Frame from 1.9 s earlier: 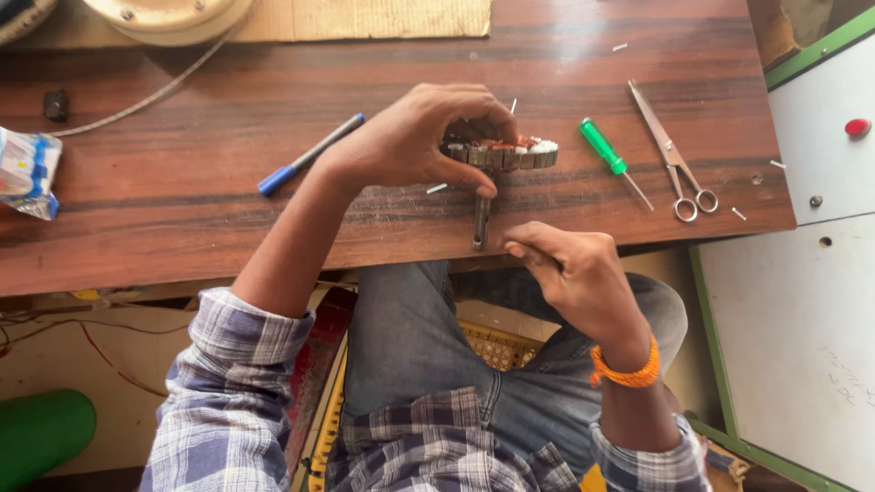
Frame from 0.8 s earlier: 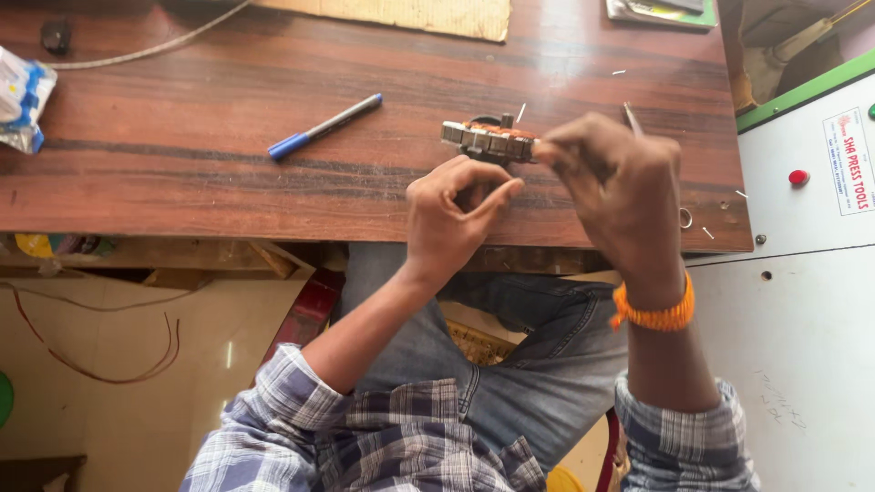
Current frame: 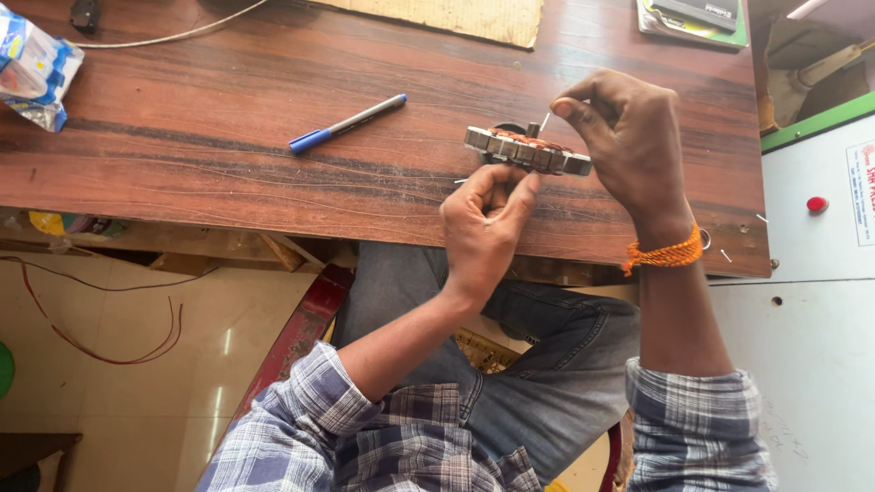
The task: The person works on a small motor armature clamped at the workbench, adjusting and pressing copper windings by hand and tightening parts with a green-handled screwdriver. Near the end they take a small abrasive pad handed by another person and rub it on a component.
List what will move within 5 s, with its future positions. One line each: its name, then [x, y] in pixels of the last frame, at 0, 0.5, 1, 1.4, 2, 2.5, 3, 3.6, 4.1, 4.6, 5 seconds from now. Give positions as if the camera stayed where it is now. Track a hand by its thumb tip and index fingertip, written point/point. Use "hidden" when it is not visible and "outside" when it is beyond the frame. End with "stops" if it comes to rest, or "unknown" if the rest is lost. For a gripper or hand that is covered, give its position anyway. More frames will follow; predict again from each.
motor armature with copper windings: [528, 152] [557, 139] [553, 145] [548, 139] [528, 138] [556, 146] [557, 148] [526, 137] [547, 144] stops
left hand: [534, 179]/[531, 183] [556, 169]/[598, 64] [542, 172]/[584, 126] [535, 177]/[543, 171] [534, 162]/[531, 172] [550, 173]/[604, 70] [542, 170]/[586, 137] [533, 170]/[525, 180] [539, 165]/[529, 147] [544, 175]/[584, 108] [536, 176]/[580, 149]
right hand: [555, 102]/[561, 101] [610, 109]/[614, 116] [557, 178]/[558, 176] [573, 215]/[570, 209] [557, 108]/[562, 102] [616, 139]/[617, 139] [538, 198]/[543, 189] [571, 133]/[574, 132] [571, 107]/[575, 104] [593, 165]/[589, 162] [546, 190]/[551, 187]

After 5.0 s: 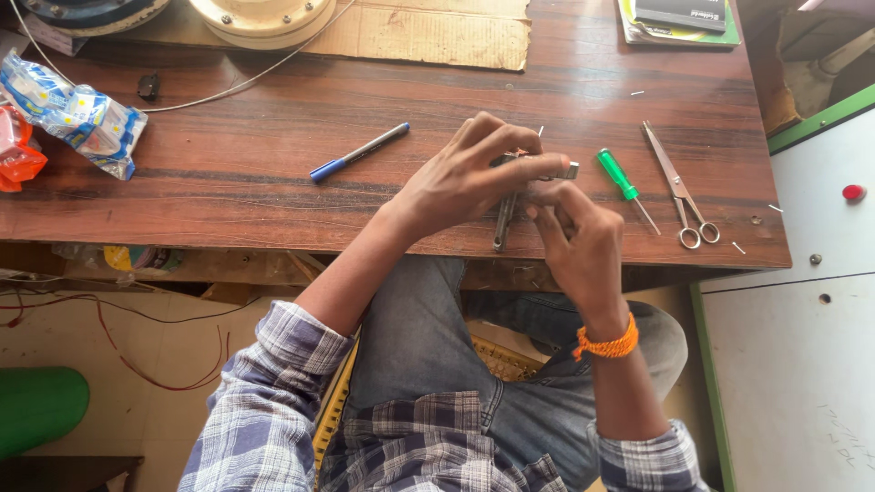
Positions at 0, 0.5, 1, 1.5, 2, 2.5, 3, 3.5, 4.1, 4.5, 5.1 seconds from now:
left hand: [521, 191]/[554, 164] [519, 186]/[509, 190] [511, 172]/[510, 183] [524, 193]/[555, 109] [536, 189]/[558, 144] [532, 189]/[561, 142] [535, 194]/[524, 195] [526, 184]/[522, 193] [526, 191]/[560, 95] [523, 188]/[548, 92] [507, 197]/[497, 177]
right hand: [533, 204]/[538, 200] [564, 204]/[569, 196] [532, 124]/[534, 118] [570, 150]/[572, 149] [571, 173]/[571, 168] [539, 212]/[540, 201] [584, 207]/[593, 206] [532, 126]/[542, 120] [592, 152]/[593, 151] [548, 204]/[548, 196] [552, 214]/[551, 212]

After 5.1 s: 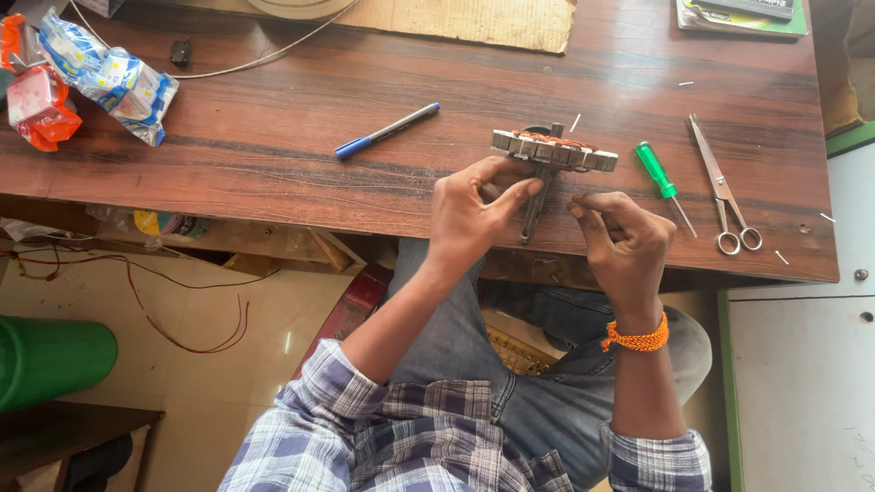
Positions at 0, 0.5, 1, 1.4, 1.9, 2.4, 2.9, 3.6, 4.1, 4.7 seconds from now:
motor armature with copper windings: [552, 152] [553, 151] [554, 150] [555, 149] [542, 147] [557, 148] [565, 153] [562, 150] [575, 152] [549, 143]
left hand: [533, 185]/[524, 163] [514, 176]/[525, 179] [524, 201]/[553, 185] [560, 202]/[581, 192] [567, 189]/[555, 186] [569, 177]/[550, 158] [569, 178]/[602, 81] [571, 177]/[596, 88] [553, 189]/[569, 182] [553, 164]/[545, 176]
right hand: [578, 206]/[578, 204] [586, 206]/[585, 202] [584, 214]/[574, 197] [602, 245]/[595, 225] [587, 145]/[594, 140] [598, 112]/[600, 107] [616, 158]/[625, 154] [594, 173]/[599, 167] [578, 225]/[581, 215] [583, 111]/[589, 104]

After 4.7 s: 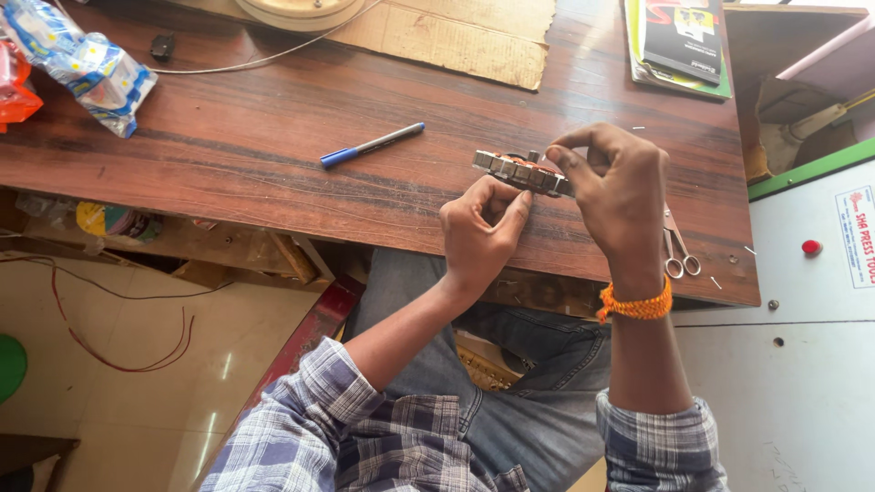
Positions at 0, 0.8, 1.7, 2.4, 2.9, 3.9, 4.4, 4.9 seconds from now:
motor armature with copper windings: [522, 174] [538, 179] [543, 183] [518, 172] [537, 180] stops
left hand: [525, 193]/[518, 203] [534, 204]/[570, 116] [527, 216]/[540, 208] [522, 191]/[516, 200] [533, 203]/[575, 118] [535, 201]/[558, 176] [528, 202]/[570, 132] [527, 203]/[570, 143]
right hand: [554, 147]/[559, 142] [576, 177]/[579, 173] [534, 252]/[530, 242] [548, 137]/[549, 134] [582, 180]/[587, 177] [564, 215]/[562, 200] [574, 198]/[570, 190] [552, 219]/[545, 206]

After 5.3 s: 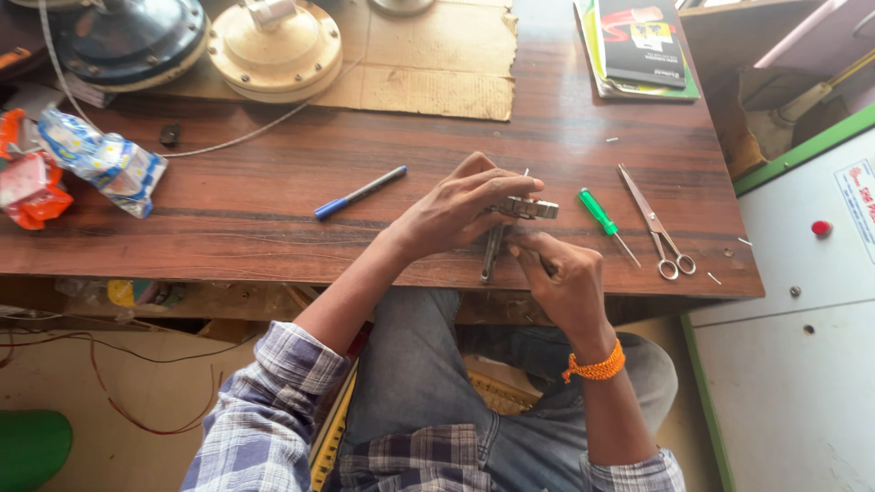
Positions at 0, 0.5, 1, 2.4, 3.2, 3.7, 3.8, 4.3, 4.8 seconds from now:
motor armature with copper windings: [518, 206] [515, 207] [511, 206] [500, 200] [507, 205] [517, 207] [518, 207] [509, 203] [500, 200]
left hand: [506, 222]/[537, 182] [502, 223]/[531, 181] [499, 225]/[537, 210] [500, 217]/[496, 229] [510, 229]/[530, 148] [510, 226]/[529, 193] [502, 228]/[528, 208] [507, 227]/[496, 223] [507, 222]/[499, 224]
right hand: [518, 246]/[514, 236] [532, 249]/[526, 238] [539, 260]/[532, 246] [519, 167]/[520, 162] [539, 217]/[540, 209] [527, 231]/[524, 221] [521, 244]/[517, 234] [540, 239]/[541, 232] [513, 161]/[514, 158]

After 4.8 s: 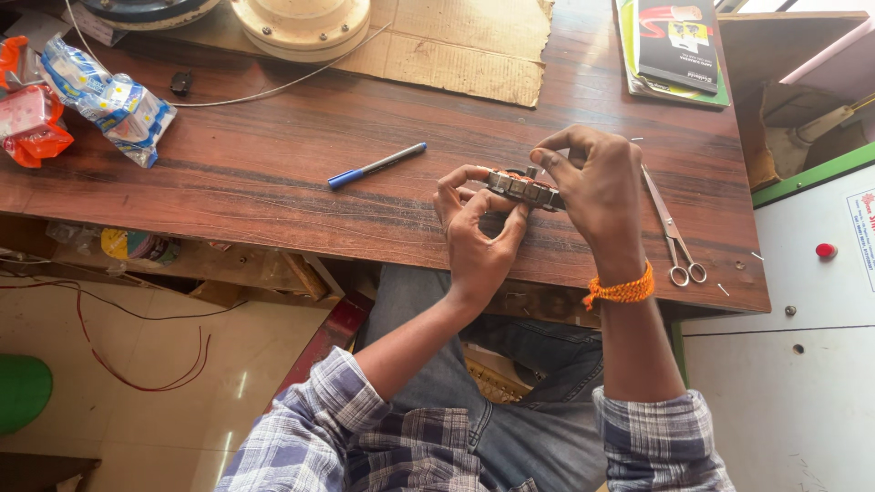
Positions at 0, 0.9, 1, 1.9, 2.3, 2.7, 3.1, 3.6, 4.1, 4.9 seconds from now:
motor armature with copper windings: [521, 189] [526, 194] [526, 196] [535, 200] [538, 201] [531, 204] [534, 206] [531, 209] [525, 205] [538, 207]
green-handled screwdriver: [638, 213] [638, 213] [638, 213] [669, 220] [656, 202] [620, 182] [630, 177] [615, 164] [577, 166] [620, 173]
left hand: [526, 213]/[517, 214] [523, 215]/[570, 163] [524, 214]/[569, 175] [536, 224]/[549, 161] [548, 229]/[560, 163] [548, 230]/[555, 160] [544, 228]/[553, 188] [540, 233]/[548, 198] [543, 228]/[544, 152] [530, 231]/[541, 191]
right hand: [539, 150]/[541, 146] [547, 216]/[552, 213] [545, 223]/[549, 218] [651, 229]/[663, 211] [632, 229]/[666, 216] [598, 214]/[630, 196] [601, 211]/[632, 198] [577, 207]/[601, 188] [564, 199]/[578, 185] [577, 204]/[594, 192]

